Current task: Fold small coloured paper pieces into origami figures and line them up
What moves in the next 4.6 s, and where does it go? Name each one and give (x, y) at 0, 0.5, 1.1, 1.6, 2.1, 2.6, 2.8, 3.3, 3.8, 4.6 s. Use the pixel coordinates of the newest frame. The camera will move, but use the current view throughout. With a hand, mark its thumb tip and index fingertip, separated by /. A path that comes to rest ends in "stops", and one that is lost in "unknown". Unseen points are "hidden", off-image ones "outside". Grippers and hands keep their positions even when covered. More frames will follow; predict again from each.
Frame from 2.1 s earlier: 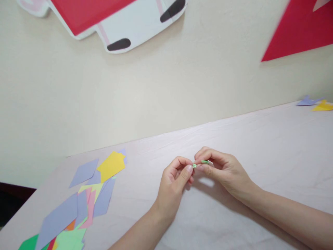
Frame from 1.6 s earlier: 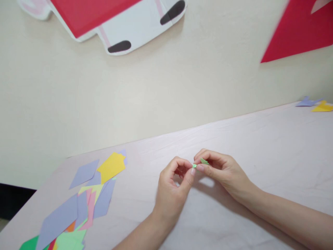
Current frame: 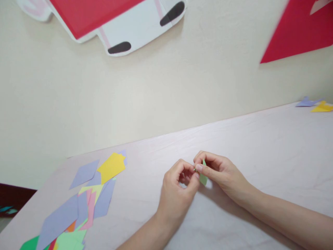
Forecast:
light green origami crane: (202, 173) (192, 167) (190, 169) (194, 170) (194, 167) (192, 162) (192, 160) (192, 161) (198, 166) (198, 172)
left hand: (198, 173)/(197, 179) (189, 165)/(187, 172) (185, 163)/(183, 173) (191, 167)/(188, 177) (192, 167)/(189, 174) (191, 166)/(188, 167) (190, 167)/(188, 168) (189, 166)/(181, 166) (196, 173)/(195, 169) (205, 177)/(202, 185)
right hand: (194, 165)/(199, 172) (193, 162)/(200, 170) (199, 168)/(195, 173) (194, 165)/(198, 169) (195, 164)/(195, 154) (194, 164)/(197, 166) (194, 165)/(197, 167) (194, 166)/(201, 161) (193, 167)/(197, 172) (196, 164)/(202, 173)

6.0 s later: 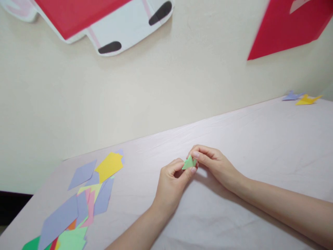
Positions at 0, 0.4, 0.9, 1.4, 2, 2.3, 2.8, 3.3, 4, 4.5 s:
light green origami crane: (189, 163) (187, 164) (189, 166) (194, 161) (185, 155) (186, 157) (190, 161) (187, 160) (186, 168) (188, 164)
left hand: (196, 168)/(195, 178) (196, 167)/(192, 179) (196, 168)/(197, 178) (191, 165)/(192, 173) (185, 161)/(190, 163) (186, 161)/(192, 165) (188, 163)/(191, 167) (190, 166)/(195, 173) (184, 157)/(186, 165) (179, 156)/(178, 148)
right hand: (189, 155)/(194, 164) (188, 156)/(198, 167) (187, 161)/(194, 169) (192, 150)/(197, 163) (191, 154)/(190, 159) (191, 155)/(189, 162) (189, 160)/(191, 164) (190, 160)/(188, 163) (188, 164)/(187, 168) (191, 161)/(193, 165)

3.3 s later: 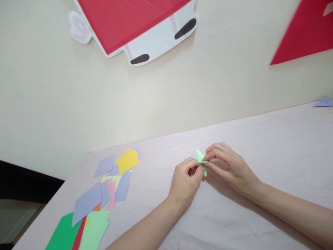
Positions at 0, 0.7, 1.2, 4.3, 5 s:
light green origami crane: (202, 161) (201, 169) (203, 165) hidden hidden
left hand: (205, 167)/(209, 174) (199, 158)/(200, 167) (194, 156)/(192, 150) unknown
right hand: (205, 162)/(204, 164) (203, 165)/(201, 169) (206, 163)/(207, 167) (195, 209)/(194, 217) (196, 204)/(196, 215)

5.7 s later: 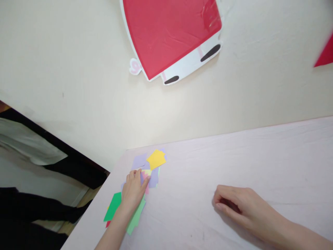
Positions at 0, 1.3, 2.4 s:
pink paper square: (147, 183) (218, 183) (241, 202)
left hand: (146, 176)/(142, 171) (236, 204)/(247, 210) (237, 225)/(240, 213)
right hand: (219, 203)/(221, 212) (243, 203)/(237, 204) (245, 197)/(258, 211)

